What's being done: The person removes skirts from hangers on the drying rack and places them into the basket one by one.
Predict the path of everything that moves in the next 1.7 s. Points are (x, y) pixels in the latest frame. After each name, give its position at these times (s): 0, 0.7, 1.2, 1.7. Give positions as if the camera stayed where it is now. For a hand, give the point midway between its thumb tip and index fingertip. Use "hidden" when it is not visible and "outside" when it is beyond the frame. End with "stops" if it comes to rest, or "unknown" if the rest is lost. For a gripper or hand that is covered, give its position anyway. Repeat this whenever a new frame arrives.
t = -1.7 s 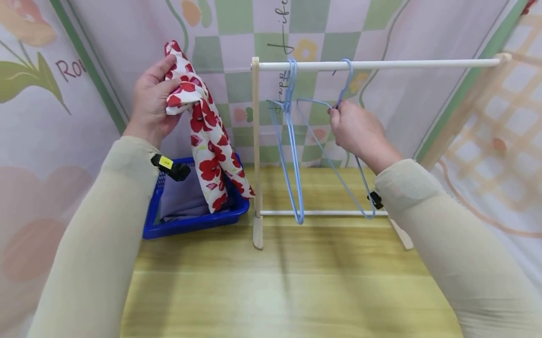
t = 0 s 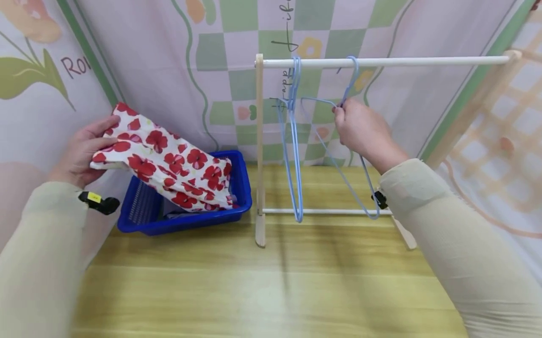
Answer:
white garment with red flowers: (165, 161) (168, 178) (191, 185) (209, 187)
left hand: (130, 123) (140, 139) (196, 143) (229, 162)

